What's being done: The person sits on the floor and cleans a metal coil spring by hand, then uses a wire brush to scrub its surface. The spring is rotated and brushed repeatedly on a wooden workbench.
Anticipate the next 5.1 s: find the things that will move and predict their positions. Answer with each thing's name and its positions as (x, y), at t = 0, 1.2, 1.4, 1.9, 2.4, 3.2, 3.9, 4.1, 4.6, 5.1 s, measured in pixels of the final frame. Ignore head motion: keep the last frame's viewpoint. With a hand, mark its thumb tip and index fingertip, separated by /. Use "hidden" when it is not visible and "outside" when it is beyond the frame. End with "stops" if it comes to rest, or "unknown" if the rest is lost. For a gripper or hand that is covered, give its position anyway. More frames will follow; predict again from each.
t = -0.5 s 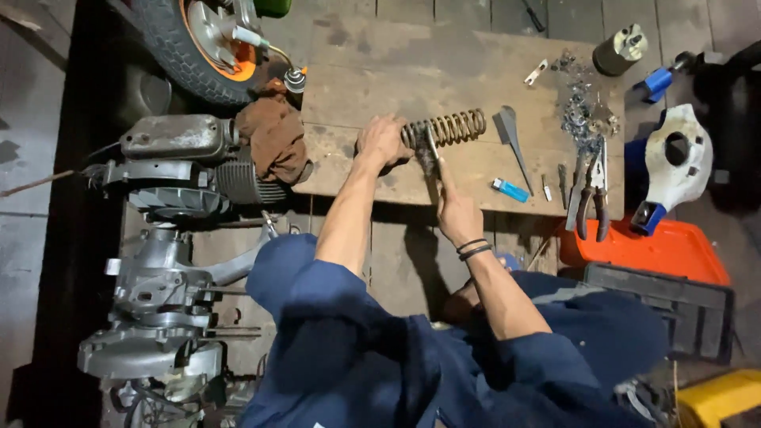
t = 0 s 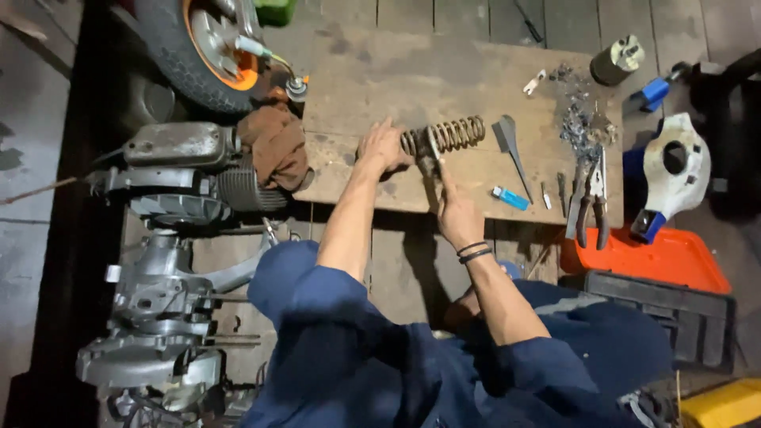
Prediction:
wire brush with red handle: (436, 162) (414, 110) (432, 161) (436, 152) (444, 154) (506, 124) (518, 136) (494, 142) (494, 137) (481, 118)
right hand: (440, 192)/(442, 160) (423, 154)/(422, 116) (439, 197)/(437, 164) (443, 185)/(440, 146) (452, 193)/(454, 164) (503, 147)/(509, 133) (504, 146)/(516, 140) (490, 160)/(499, 156) (486, 158)/(495, 155) (475, 146)/(483, 140)

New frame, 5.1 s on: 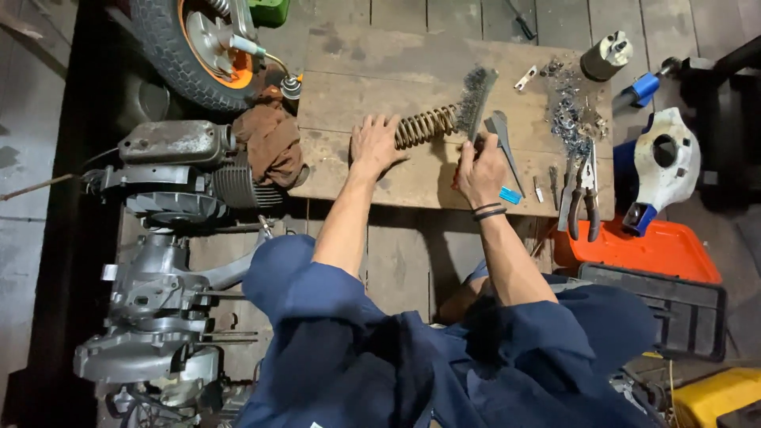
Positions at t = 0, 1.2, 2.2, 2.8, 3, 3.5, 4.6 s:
wire brush with red handle: (474, 113) (422, 90) (427, 106) (417, 82) (421, 136) (418, 127) (430, 159)
right hand: (469, 141)/(477, 135) (437, 136)/(427, 97) (423, 157)/(427, 110) (426, 132)/(418, 91) (432, 170)/(424, 134) (429, 169)/(425, 130) (445, 188)/(434, 151)

